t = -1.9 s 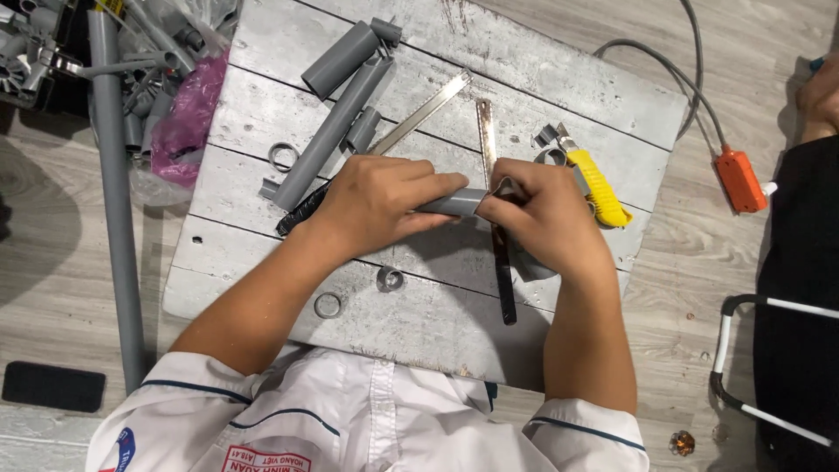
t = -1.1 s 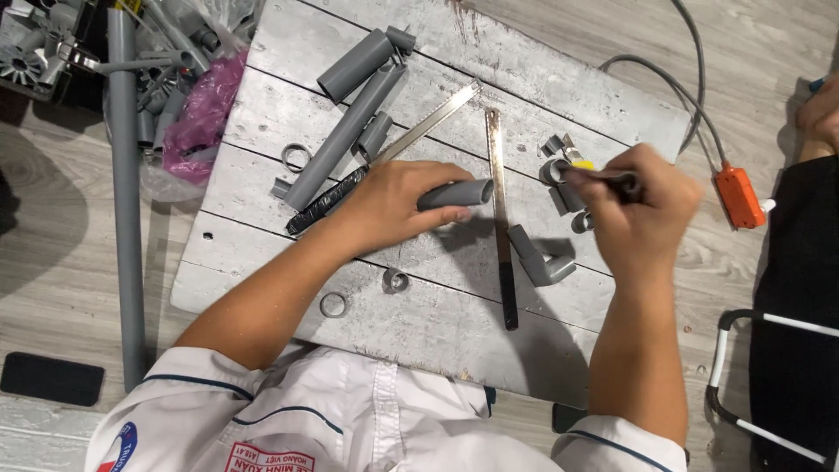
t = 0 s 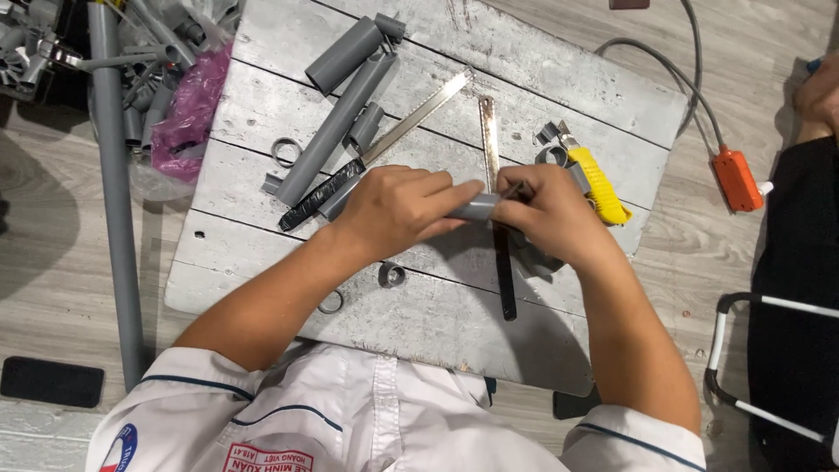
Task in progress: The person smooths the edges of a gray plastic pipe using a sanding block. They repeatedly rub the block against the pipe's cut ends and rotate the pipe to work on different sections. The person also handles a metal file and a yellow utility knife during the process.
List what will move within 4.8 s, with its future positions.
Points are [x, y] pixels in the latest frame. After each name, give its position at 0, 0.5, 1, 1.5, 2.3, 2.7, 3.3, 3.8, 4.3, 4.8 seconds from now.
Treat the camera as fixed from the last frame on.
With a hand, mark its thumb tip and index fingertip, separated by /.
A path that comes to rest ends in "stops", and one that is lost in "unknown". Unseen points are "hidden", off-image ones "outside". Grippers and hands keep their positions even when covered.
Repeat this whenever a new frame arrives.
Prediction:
gray plastic pipe: [417, 206] [415, 204] [416, 206] [413, 202] [418, 201] [412, 184] [376, 128] [321, 98] [295, 87] [306, 87]
rolled maroon sandpaper sheet: [520, 193] [519, 199] [586, 195] [584, 195] [543, 198] [582, 169] [472, 171] [421, 114] [405, 101] [407, 104]
rusty hacksaw blade with black handle: [498, 216] [498, 216] [498, 216] [498, 216] [498, 216] [498, 216] [498, 216] [502, 208] [535, 255] [697, 93]
left hand: [465, 218]/[478, 183] [467, 227]/[478, 204] [457, 219]/[477, 208] [460, 226]/[472, 197] [464, 217]/[466, 183] [445, 191]/[454, 192] [417, 140]/[399, 131] [356, 95]/[335, 87] [333, 83]/[312, 79] [344, 88]/[325, 79]
right hand: [489, 212]/[506, 212] [493, 189]/[535, 190] [499, 176]/[523, 212] [490, 172]/[514, 205] [485, 190]/[502, 188] [530, 150]/[581, 177] [488, 243]/[526, 228] [502, 305]/[504, 283] [651, 307]/[656, 269] [701, 113]/[698, 99]

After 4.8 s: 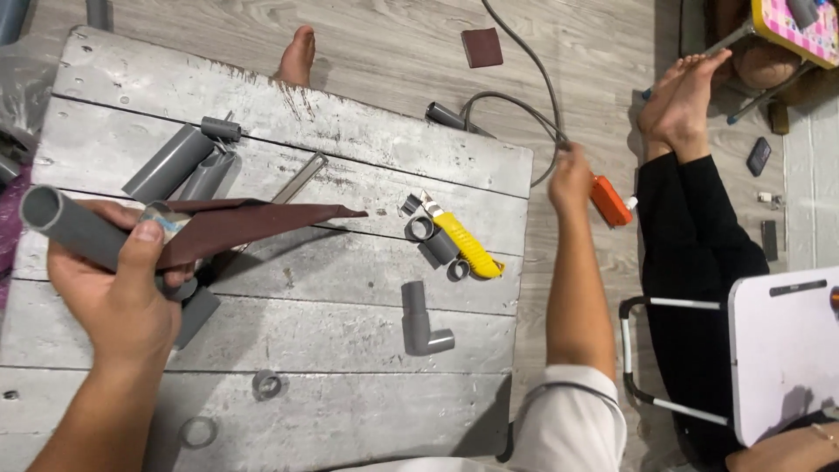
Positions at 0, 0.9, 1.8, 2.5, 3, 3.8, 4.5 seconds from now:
gray plastic pipe: [94, 239] [141, 252] [115, 259] [100, 257] [56, 231] [205, 249] [270, 290]
rolled maroon sandpaper sheet: [243, 224] [270, 239] [263, 248] [239, 256] [203, 213] [325, 290] [393, 266]
rusty hacksaw blade with black handle: [560, 138] [505, 107] [594, 145] [499, 245] [412, 303] [364, 332] [364, 332]
small maroon sandpaper square: [482, 47] [503, 48] [588, 226] stops
left hand: [151, 228]/[124, 221] [195, 247]/[168, 239] [178, 254]/[150, 247] [162, 247]/[145, 252] [96, 220]/[94, 202] [250, 253]/[243, 248] [305, 292]/[313, 256]
right hand: [565, 158]/[561, 144] [525, 141]/[523, 142] [583, 179]/[579, 169] [540, 343]/[523, 337] [469, 358]/[481, 348] [364, 348]/[398, 270] [406, 284]/[388, 273]

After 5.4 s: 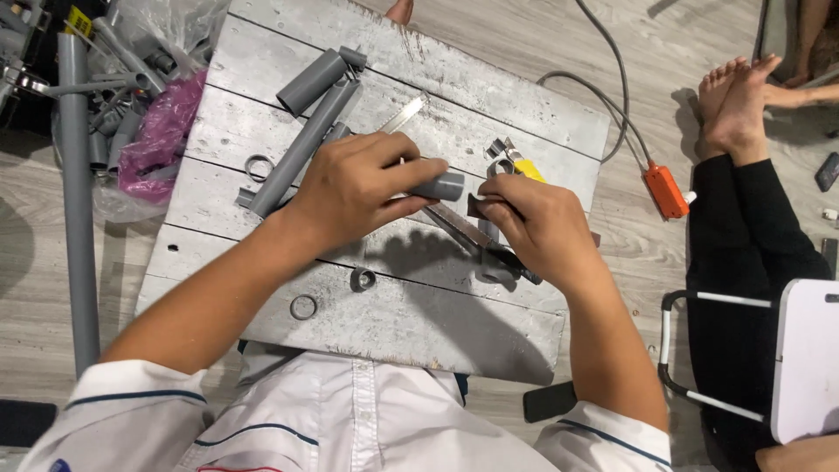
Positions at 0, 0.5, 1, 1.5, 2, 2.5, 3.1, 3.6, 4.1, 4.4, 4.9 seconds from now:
gray plastic pipe: [393, 173] [402, 203] [388, 204] [396, 194] [412, 187] [403, 181] [393, 197] [383, 204] [393, 193] [377, 206] [377, 205]
rolled maroon sandpaper sheet: [524, 218] [493, 212] [545, 209] [474, 202] [492, 220] [571, 184] [486, 218] [545, 218] [510, 183] [473, 202] [543, 202]
left hand: [434, 196]/[436, 168] [447, 221]/[451, 195] [427, 221]/[438, 209] [435, 216]/[440, 183] [448, 205]/[465, 169] [438, 190]/[446, 193] [441, 218]/[452, 187] [428, 221]/[446, 205] [431, 195]/[445, 180] [435, 218]/[441, 185] [423, 215]/[434, 201]
right hand: [490, 200]/[481, 197] [469, 218]/[473, 226] [449, 196]/[473, 211] [446, 202]/[451, 207] [445, 199]/[455, 211] [494, 156]/[506, 186] [457, 216]/[455, 225] [460, 189]/[470, 208] [494, 183]/[493, 187] [450, 206]/[458, 217] [444, 180]/[453, 194]

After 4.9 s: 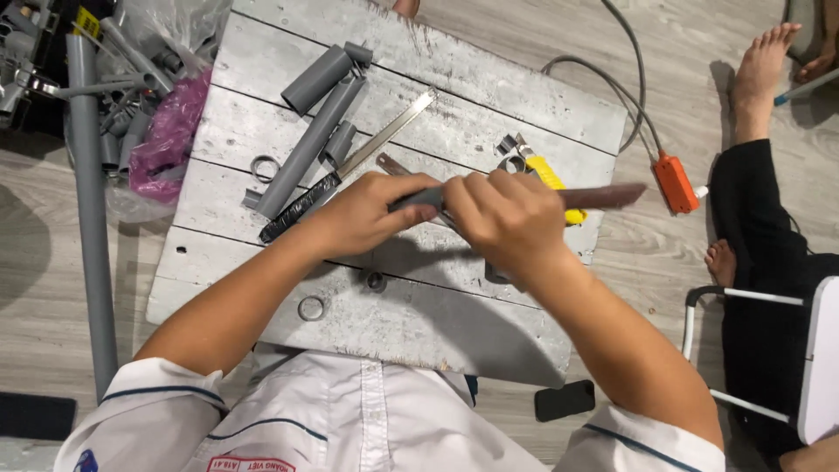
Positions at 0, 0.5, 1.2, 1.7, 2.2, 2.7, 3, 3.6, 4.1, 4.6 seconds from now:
gray plastic pipe: [387, 203] [396, 201] [393, 207] [392, 191] [380, 156] [377, 168] [385, 145] [391, 133] [402, 153] [378, 111]
rolled maroon sandpaper sheet: [557, 199] [507, 197] [481, 214] [568, 203] [558, 171] [478, 177] [457, 177] [464, 179] [460, 187] [466, 157]
left hand: [433, 214]/[445, 199] [435, 203]/[451, 191] [444, 223]/[450, 190] [437, 198]/[443, 196] [403, 146]/[424, 128] [390, 149]/[386, 123] [388, 127]/[395, 108] [401, 141]/[414, 112] [424, 151]/[424, 135] [377, 114]/[381, 82]
right hand: [455, 177]/[464, 191] [478, 197]/[494, 194] [462, 213]/[465, 227] [481, 168]/[488, 193] [562, 131]/[603, 105] [482, 127]/[507, 101] [465, 145]/[492, 94] [478, 169]/[491, 140] [451, 157]/[469, 133] [451, 205]/[442, 177]

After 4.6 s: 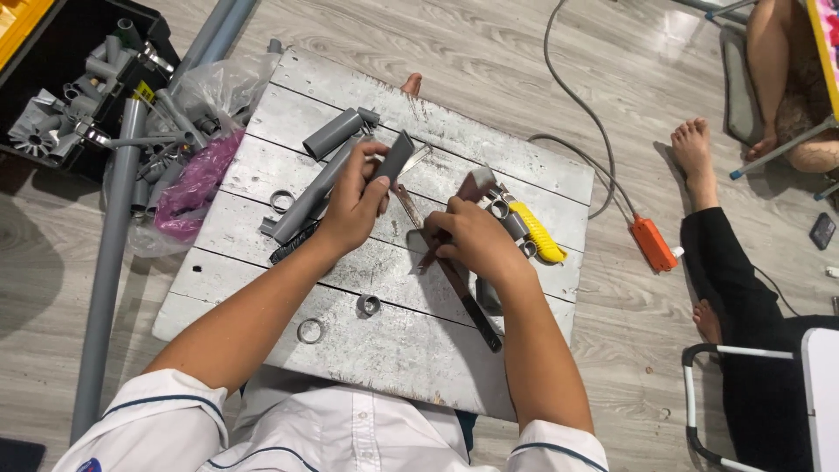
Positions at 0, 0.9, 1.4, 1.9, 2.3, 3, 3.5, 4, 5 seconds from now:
gray plastic pipe: [383, 176] [400, 214] [398, 209] [398, 210] [401, 203] [405, 193] [406, 187] stops
rolled maroon sandpaper sheet: [455, 216] [448, 188] [484, 178] [452, 201] [459, 198] [446, 203] [448, 200] [445, 195] [452, 195]
left hand: [382, 177]/[386, 155] [406, 200]/[430, 176] [401, 192]/[427, 167] [400, 192]/[424, 165] [400, 190]/[424, 164] [400, 191]/[427, 168] [406, 190]/[429, 165] [411, 182]/[428, 162] [412, 182]/[429, 167]
right hand: [443, 257]/[434, 233] [440, 185]/[447, 183] [478, 176]/[485, 171] [434, 183]/[441, 187] [448, 172]/[454, 181] [419, 189]/[427, 198] [420, 190]/[434, 192] [420, 188]/[433, 197] [437, 185]/[445, 186]

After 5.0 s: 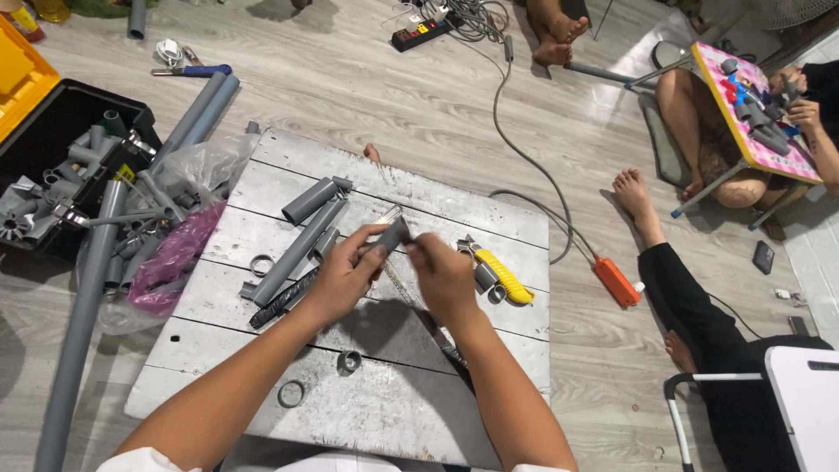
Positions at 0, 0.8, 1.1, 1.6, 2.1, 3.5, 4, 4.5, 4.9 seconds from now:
gray plastic pipe: [376, 249] [376, 253] [375, 253] [372, 250] [376, 269] [375, 286] [366, 303] [377, 265] [345, 239]
rolled maroon sandpaper sheet: [419, 256] [418, 252] [418, 243] [463, 248] [451, 284] [441, 286] [486, 266] [440, 299] [417, 283]
left hand: [381, 247]/[396, 232] [384, 253]/[399, 238] [381, 252]/[397, 234] [383, 247]/[396, 232] [397, 284]/[406, 256] [400, 300]/[407, 272] [385, 296]/[407, 307] [403, 288]/[394, 271] [377, 260]/[362, 243]
right hand: [405, 248]/[413, 248] [393, 246]/[402, 248] [404, 232]/[412, 240] [456, 221]/[449, 223] [426, 270]/[439, 287] [414, 287]/[423, 287] [416, 277]/[429, 291] [395, 306]/[421, 281] [592, 353]/[618, 344]

